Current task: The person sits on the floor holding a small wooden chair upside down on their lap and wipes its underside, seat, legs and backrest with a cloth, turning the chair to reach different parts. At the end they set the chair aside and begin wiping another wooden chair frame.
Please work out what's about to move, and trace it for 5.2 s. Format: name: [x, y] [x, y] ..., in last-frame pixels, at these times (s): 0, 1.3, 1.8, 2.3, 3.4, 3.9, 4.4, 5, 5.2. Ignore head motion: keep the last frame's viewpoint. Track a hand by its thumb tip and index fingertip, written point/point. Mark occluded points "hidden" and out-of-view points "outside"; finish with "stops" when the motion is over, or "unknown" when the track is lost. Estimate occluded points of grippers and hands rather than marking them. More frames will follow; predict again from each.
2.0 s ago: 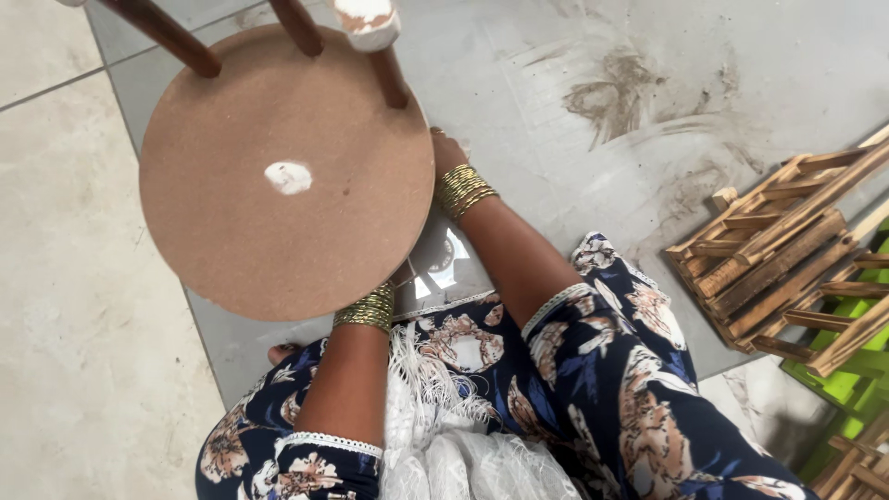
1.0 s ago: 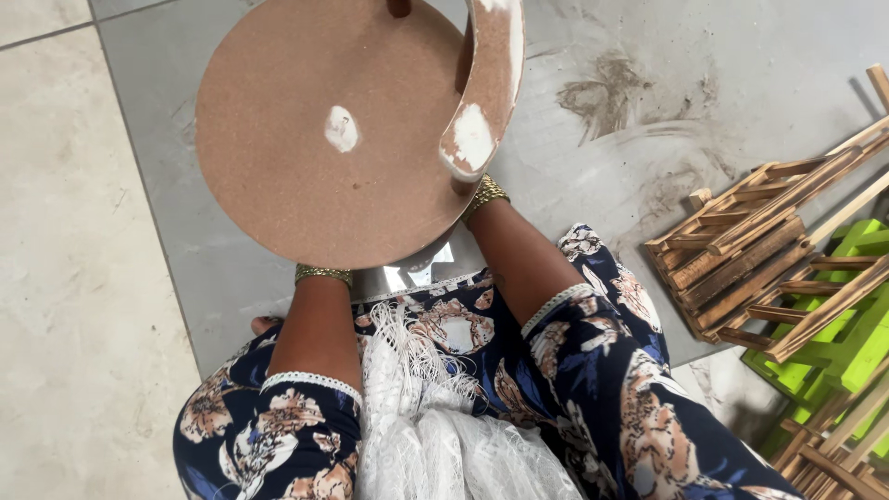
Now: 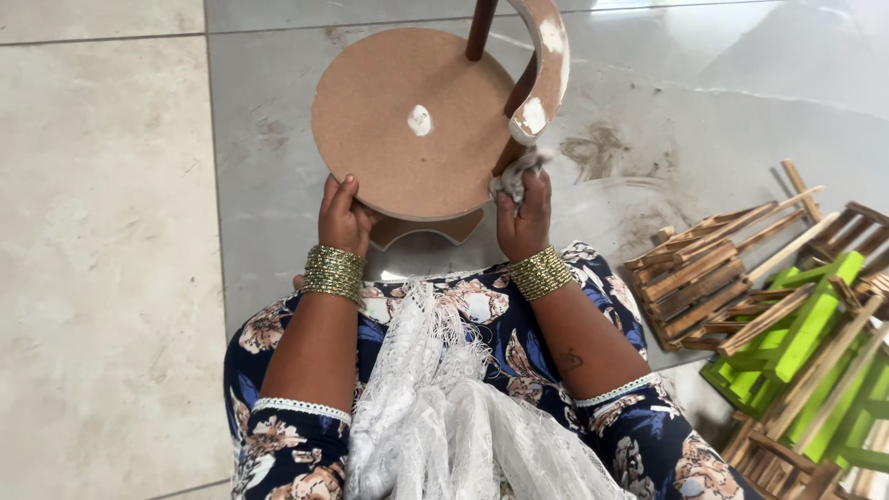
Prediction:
grey wiping cloth: [517, 176] [617, 118] [469, 123] [555, 145] [594, 95] [514, 65] [570, 179] [506, 222] [461, 274]
left hand: [350, 177]/[355, 159] [354, 178]/[354, 155] [350, 183]/[347, 160] [351, 183]/[350, 159] [358, 174]/[354, 160] [361, 176]/[370, 169] [359, 171]/[365, 161] [364, 166]/[371, 155] [367, 166]/[376, 156]
right hand: [500, 193]/[517, 166] [600, 155]/[611, 131] [503, 140]/[507, 116] [549, 162]/[546, 151] [579, 125]/[575, 114] [504, 47]/[492, 39] [540, 156]/[539, 140] [482, 240]/[488, 229] [472, 260]/[467, 240]

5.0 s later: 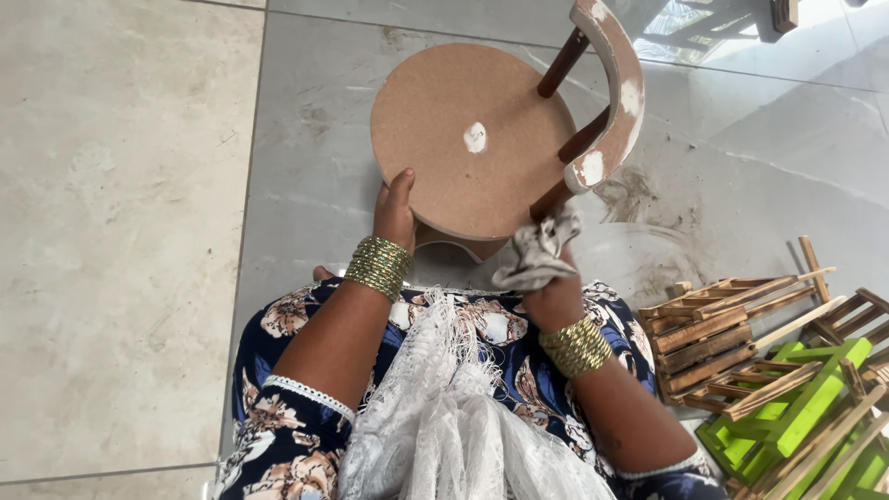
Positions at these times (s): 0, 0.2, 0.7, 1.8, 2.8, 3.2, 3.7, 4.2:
small round wooden chair: [475, 139] [476, 137] [483, 139] [465, 159] [474, 146] [472, 147] [467, 145] [460, 141]
grey wiping cloth: [536, 253] [489, 297] [469, 203] [467, 95] [581, 220] [535, 231] [551, 216] [575, 182]
left hand: [405, 173]/[412, 162] [409, 173]/[416, 164] [433, 192]/[460, 186] [410, 197]/[445, 194] [388, 199]/[419, 182] [387, 199]/[418, 186] [379, 195]/[403, 184] [381, 199]/[408, 190]
right hand: [509, 266]/[516, 256] [502, 286]/[500, 265] [492, 228]/[502, 183] [459, 93]/[476, 69] [571, 239]/[598, 201] [516, 261]/[513, 236] [549, 222]/[582, 189] [564, 188]/[582, 177]

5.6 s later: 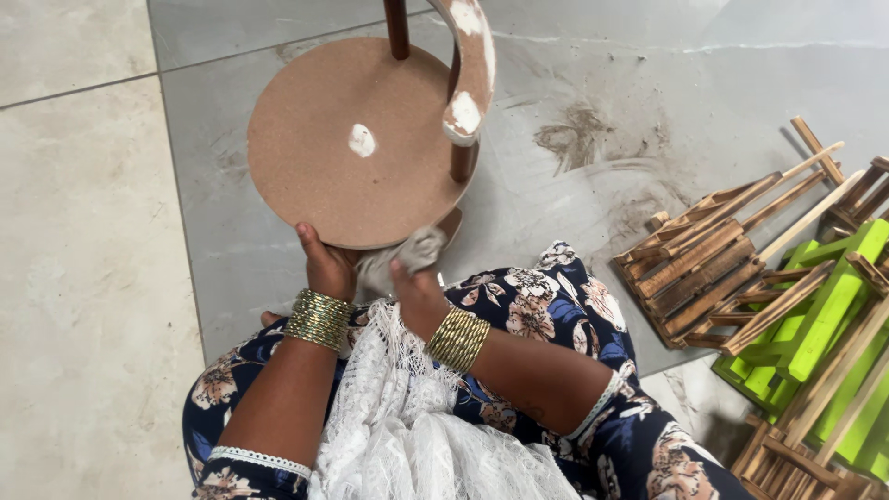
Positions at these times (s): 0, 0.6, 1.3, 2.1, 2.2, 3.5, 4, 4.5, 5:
small round wooden chair: [363, 142] [373, 137] [392, 133] [392, 128] [392, 129] [382, 141] [350, 153] [288, 137] [256, 123]
grey wiping cloth: [403, 258] [470, 218] hidden hidden hidden hidden hidden [452, 209] [466, 134]
left hand: [294, 229]/[331, 207] [284, 202]/[310, 181] [412, 198]/[385, 180] [427, 202]/[378, 166] [430, 203]/[378, 164] [432, 212]/[397, 171] [404, 208]/[371, 168] [363, 167]/[319, 141] [335, 167]/[296, 147]
right hand: [398, 261]/[396, 249] [458, 221]/[455, 206] [393, 185]/[385, 169] [405, 239]/[399, 225] [397, 208]/[391, 192] [407, 186]/[394, 179] [414, 217]/[408, 206] [457, 217]/[434, 191] [466, 141]/[498, 112]

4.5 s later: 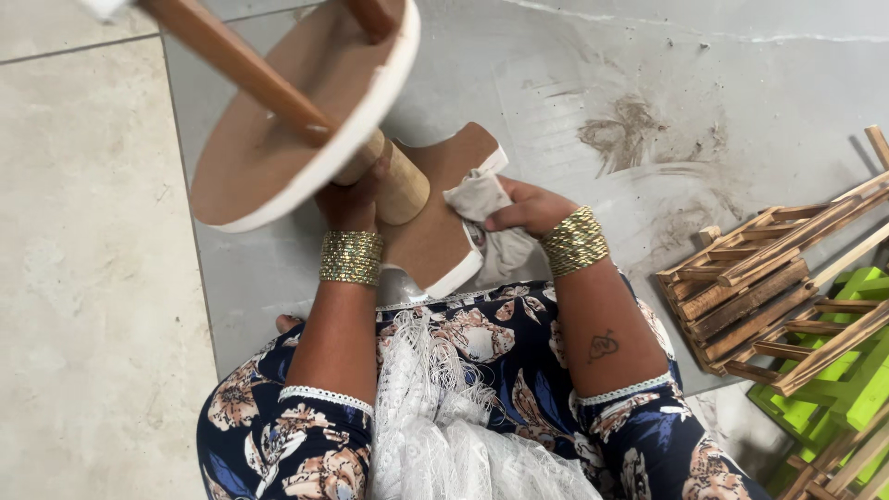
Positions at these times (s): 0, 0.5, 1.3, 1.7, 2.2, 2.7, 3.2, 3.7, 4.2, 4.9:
small round wooden chair: [308, 125] [273, 110] [236, 124] [232, 128] [240, 125] [238, 123] [198, 137] [204, 141] [174, 172] [204, 150]
grey wiping cloth: [486, 215] [510, 133] [416, 232] [477, 153] [478, 143] [478, 160] [404, 239] [413, 220] [409, 191] [417, 207]
left hand: [390, 162]/[342, 129] [360, 163]/[316, 136] [304, 165]/[323, 145] [294, 167]/[326, 145] [307, 170]/[328, 147] [300, 173]/[330, 147] [269, 175]/[297, 144] [277, 184]/[308, 145] [242, 190]/[279, 143] [317, 179]/[269, 157]
right hand: [492, 225]/[467, 192] [509, 141]/[549, 110] [391, 242]/[386, 207] [478, 167]/[491, 138] [476, 173]/[482, 129] [469, 176]/[472, 146] [394, 279]/[394, 244] [405, 239]/[420, 198] [405, 261]/[386, 250] [427, 229]/[415, 189]

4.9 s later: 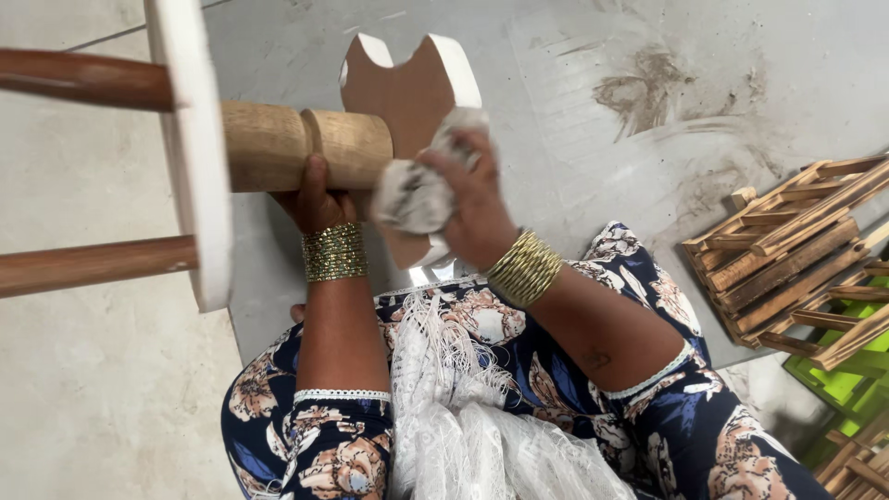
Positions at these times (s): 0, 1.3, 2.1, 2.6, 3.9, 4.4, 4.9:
small round wooden chair: [201, 143] [381, 133] [393, 102] [394, 98] [413, 78] [415, 93] [397, 85]
grey wiping cloth: [421, 187] [596, 87] [568, 87] [491, 242] [515, 198] [532, 183] [383, 139]
left hand: [318, 164]/[270, 144] [369, 164]/[361, 140] [283, 163]/[310, 136] [308, 208]/[310, 191] [375, 193]/[319, 157] [409, 229]/[338, 192] [372, 197]/[346, 176]
right hand: [433, 210]/[417, 169] [549, 150]/[554, 81] [616, 70]/[581, 50] [520, 173]/[515, 180] [519, 169]/[540, 137] [515, 196]/[538, 161] [433, 208]/[399, 160]

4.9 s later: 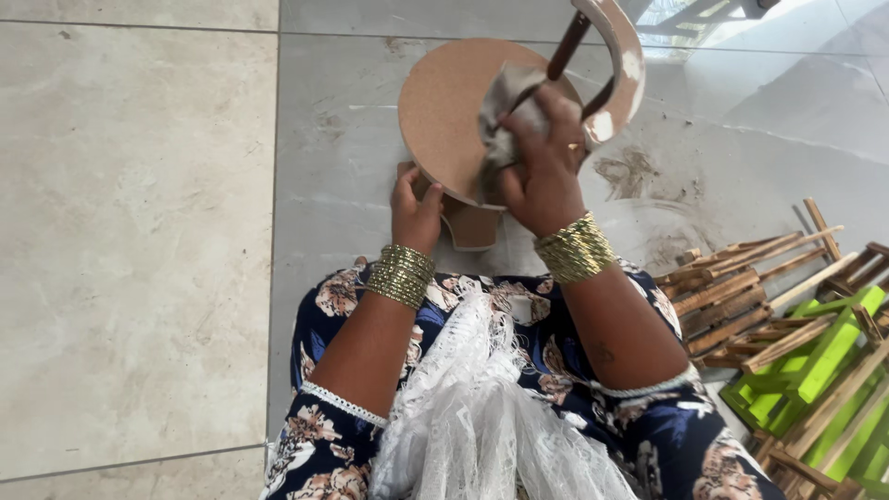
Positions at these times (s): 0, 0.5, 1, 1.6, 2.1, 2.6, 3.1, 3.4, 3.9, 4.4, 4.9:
small round wooden chair: [469, 118] [489, 96] [513, 117] [491, 125] [494, 124] [494, 127] [499, 126] [506, 121] [505, 121] [505, 127] [507, 133]
grey wiping cloth: [506, 114] [478, 112] [449, 44] [446, 145] [603, 171] [565, 184] [545, 186] [550, 183] [508, 146] [482, 168] outside
left hand: [437, 185]/[417, 169] [422, 166]/[422, 157] [440, 170]/[417, 169] [369, 179]/[433, 165] [380, 173]/[429, 169] [390, 167]/[430, 169] [423, 169]/[433, 170] [443, 165]/[446, 173] [469, 187]/[469, 192] [411, 161]/[428, 161] [468, 187]/[439, 158]
right hand: [519, 170]/[514, 128] [456, 122]/[472, 98] [402, 75]/[408, 76] [422, 198]/[417, 183] [595, 192]/[595, 181] [583, 207]/[572, 182] [547, 228]/[544, 195] [553, 213]/[544, 186] [511, 161]/[507, 137] [491, 189]/[476, 168] [566, 38]/outside

